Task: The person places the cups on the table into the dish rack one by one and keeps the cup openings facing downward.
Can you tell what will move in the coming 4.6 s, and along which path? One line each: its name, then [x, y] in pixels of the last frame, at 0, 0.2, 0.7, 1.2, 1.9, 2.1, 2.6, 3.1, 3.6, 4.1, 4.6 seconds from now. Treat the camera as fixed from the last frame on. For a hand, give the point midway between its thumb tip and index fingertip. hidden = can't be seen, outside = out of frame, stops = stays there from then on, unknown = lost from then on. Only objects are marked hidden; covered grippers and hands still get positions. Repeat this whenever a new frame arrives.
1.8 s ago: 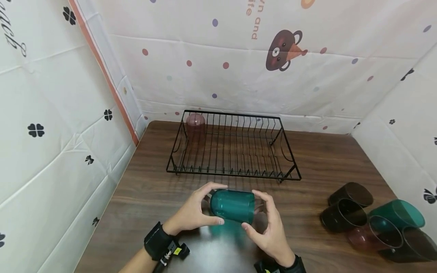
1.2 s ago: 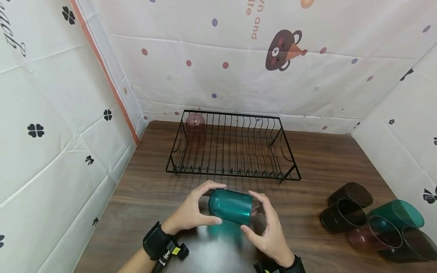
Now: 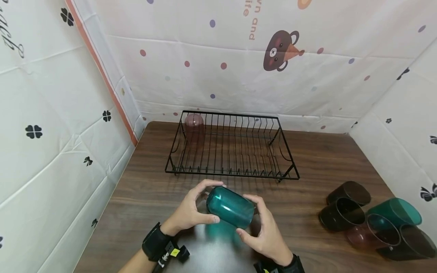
teal plastic cup: [231, 207] [231, 207] [233, 208] [236, 204] [237, 202] [237, 201] [239, 204] [238, 203] [235, 199] [228, 187] [222, 171]
left hand: [222, 201] [223, 202] [227, 202] [235, 199] [238, 195] [238, 196] [243, 200] [243, 201] [239, 196] [231, 182] [225, 165]
right hand: [242, 214] [241, 215] [239, 216] [239, 211] [239, 209] [238, 209] [238, 210] [237, 211] [254, 213] [306, 215] [347, 222]

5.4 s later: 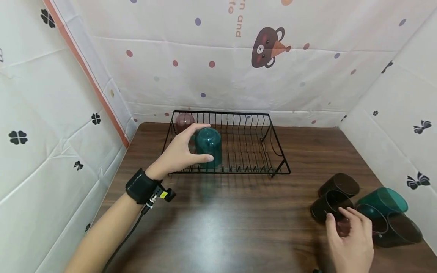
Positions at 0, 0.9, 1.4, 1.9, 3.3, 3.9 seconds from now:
teal plastic cup: [209, 148] [206, 132] [206, 129] stops
left hand: [212, 141] [210, 127] [210, 122] stops

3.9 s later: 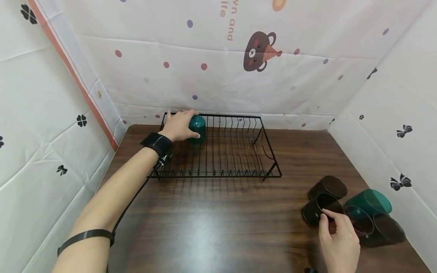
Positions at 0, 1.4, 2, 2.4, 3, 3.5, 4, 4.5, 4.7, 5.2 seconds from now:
dark grey plastic cup: [322, 209] [321, 210] [314, 207] [311, 208] [299, 206] [283, 204] [269, 204] [260, 206] [257, 206] [241, 209]
left hand: [199, 124] [206, 128] [205, 129] [211, 137] [217, 150] [220, 166] [233, 190] [234, 198] [234, 203] [234, 211]
right hand: [328, 216] [325, 215] [319, 212] [318, 212] [308, 212] [290, 209] [274, 212] [265, 214] [262, 215] [247, 221]

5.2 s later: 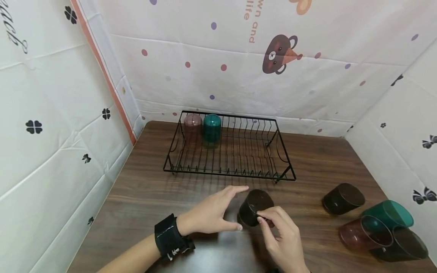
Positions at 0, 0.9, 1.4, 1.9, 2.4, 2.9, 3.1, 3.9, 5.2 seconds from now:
dark grey plastic cup: [255, 208] [239, 207] [238, 205] [239, 205] [241, 206] [241, 206] [241, 206] [232, 205] [233, 204]
left hand: [248, 210] [245, 211] [242, 209] [242, 211] [242, 215] [240, 210] [239, 209] [232, 206] [230, 202]
right hand: [260, 220] [244, 220] [243, 209] [241, 207] [245, 207] [254, 204] [256, 204] [252, 206] [247, 212]

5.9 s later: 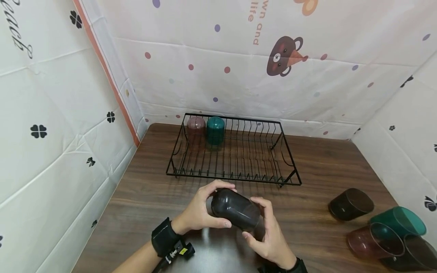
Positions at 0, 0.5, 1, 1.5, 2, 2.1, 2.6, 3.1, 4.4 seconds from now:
dark grey plastic cup: [236, 209] [237, 211] [237, 210] [239, 211] [247, 213] [247, 213] [247, 211] [247, 210] [246, 176]
left hand: [234, 206] [237, 207] [241, 208] [245, 209] [255, 212] [256, 212] [253, 212] [253, 209] [252, 169]
right hand: [250, 218] [246, 220] [245, 220] [243, 220] [243, 219] [244, 219] [243, 216] [243, 216] [312, 219]

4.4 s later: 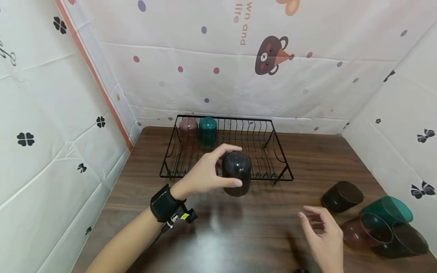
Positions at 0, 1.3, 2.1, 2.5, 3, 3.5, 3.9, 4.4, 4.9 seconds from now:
dark grey plastic cup: [237, 174] [233, 133] [229, 129] [227, 130] [228, 131] [226, 131] stops
dark brown plastic cup: [342, 197] [342, 197] [342, 197] [342, 197] [342, 197] [342, 197] [336, 197] [329, 199] [305, 202]
left hand: [242, 166] [241, 127] [235, 124] [233, 125] [233, 126] [238, 125] [235, 126] [235, 135] [241, 152]
right hand: [304, 212] [346, 200] [345, 198] [345, 198] [345, 200] [345, 199] [344, 200] [339, 202] [318, 201]

